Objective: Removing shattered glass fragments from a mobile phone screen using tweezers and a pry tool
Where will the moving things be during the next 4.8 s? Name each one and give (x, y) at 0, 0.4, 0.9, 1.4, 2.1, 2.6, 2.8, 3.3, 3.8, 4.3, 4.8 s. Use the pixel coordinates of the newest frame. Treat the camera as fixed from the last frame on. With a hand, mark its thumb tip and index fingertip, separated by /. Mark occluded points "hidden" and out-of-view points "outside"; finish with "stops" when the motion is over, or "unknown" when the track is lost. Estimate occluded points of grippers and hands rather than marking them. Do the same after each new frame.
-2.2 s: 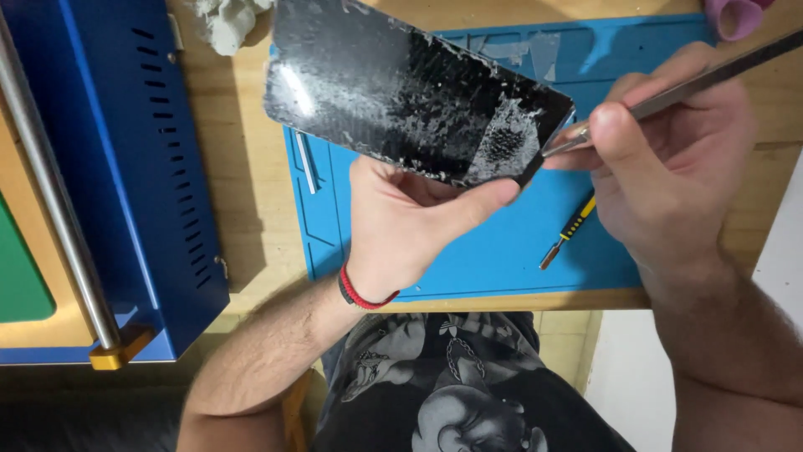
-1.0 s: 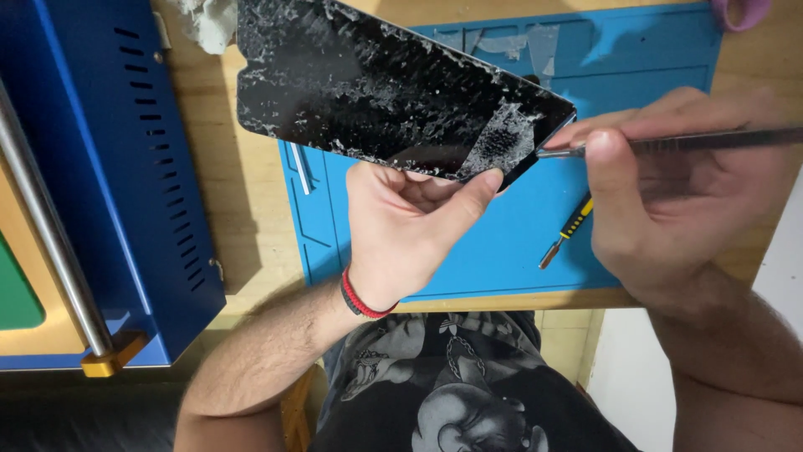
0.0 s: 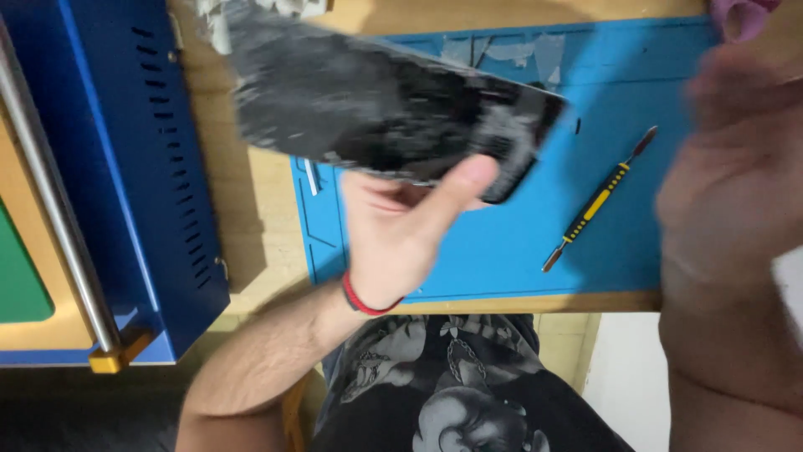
shattered black phone screen: (391, 105) (463, 102) (431, 106) (415, 112) (409, 112) (403, 113) (407, 114) (423, 124) (395, 152) (426, 146) (413, 153)
long metal scalpel: (699, 109) (706, 110) (721, 113) (704, 114) (691, 113) (685, 151) (696, 105) (702, 112) (795, 73) (718, 105) (687, 98)
left hand: (488, 170)/(482, 170) (473, 170)/(481, 188) (507, 174)/(503, 168) (507, 172)/(499, 182) (502, 165)/(495, 196) (500, 166)/(482, 190) (499, 171)/(484, 182) (512, 171)/(509, 180) (494, 175)/(490, 194) (514, 181)/(512, 177) (512, 184)/(509, 169)
right hand: outside/(753, 53) (707, 92)/(680, 99) (696, 99)/(671, 102) (663, 101)/(676, 91) (627, 112)/(638, 104) (625, 125)/(660, 127) (636, 104)/(653, 103) (671, 99)/(660, 115) outside (647, 93)/(678, 98) (605, 121)/(645, 108)

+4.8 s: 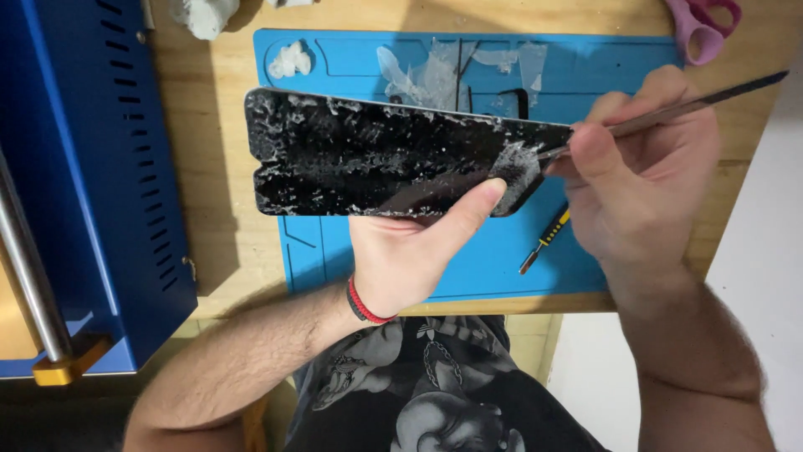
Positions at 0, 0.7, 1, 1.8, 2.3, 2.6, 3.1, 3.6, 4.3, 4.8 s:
shattered black phone screen: (401, 157) (403, 123) (392, 110) (414, 109) (427, 112) (436, 111) (373, 81) (395, 90) (375, 198) (380, 194)
long metal scalpel: (659, 117) (658, 99) (654, 145) (637, 190) (633, 198) (639, 199) (592, 203) (568, 93) (536, 119) (536, 119)
left hand: (498, 191)/(496, 177) (493, 177)/(487, 157) (474, 172)/(430, 224) (465, 174)/(369, 208) (475, 178)/(370, 217) (475, 184)/(380, 219) (379, 75)/(359, 128) (459, 149)/(360, 202) (480, 187)/(466, 177) (478, 185)/(474, 183)
right hand: (586, 134)/(620, 123) (572, 126)/(611, 110) (608, 140)/(604, 141) (589, 185)/(571, 178) (585, 200)/(565, 186) (584, 203)/(565, 189) (523, 223)/(505, 213) (579, 126)/(594, 159) (493, 177)/(525, 167) (497, 167)/(525, 183)

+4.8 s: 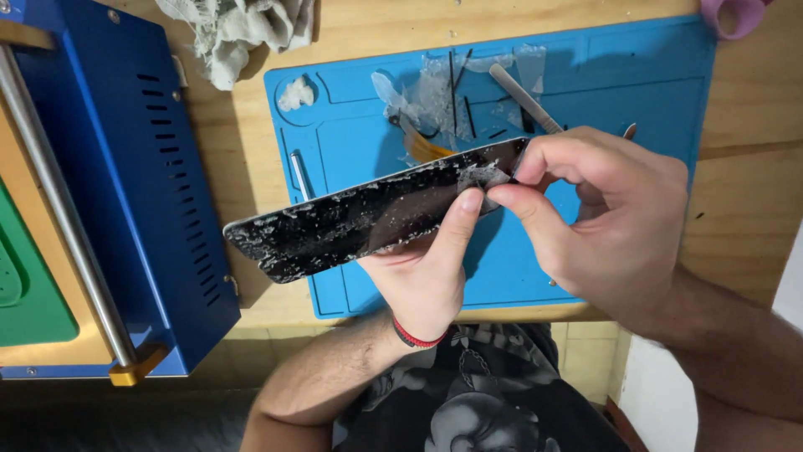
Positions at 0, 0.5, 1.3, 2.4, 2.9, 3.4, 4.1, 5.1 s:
shattered black phone screen: (376, 211) (374, 220) (413, 272) (405, 266) (396, 267) (380, 247) (375, 260) (332, 187)
small cracked glass fragment: hidden hidden hidden (498, 188) (493, 192) (479, 184) (468, 186) (475, 177)
left hand: (473, 194)/(468, 193) (467, 196)/(466, 184) (487, 216)/(479, 197) (486, 215)/(480, 210) (475, 217)/(466, 203) (473, 207)/(464, 188) (458, 209)/(454, 193) (406, 229)/(392, 210)
right hand: (495, 174)/(524, 189) (489, 171)/(505, 166) (506, 180)/(529, 186) (504, 179)/(515, 189) (497, 184)/(503, 196) (480, 183)/(489, 187) (471, 188)/(482, 197) (483, 160)/(482, 159)

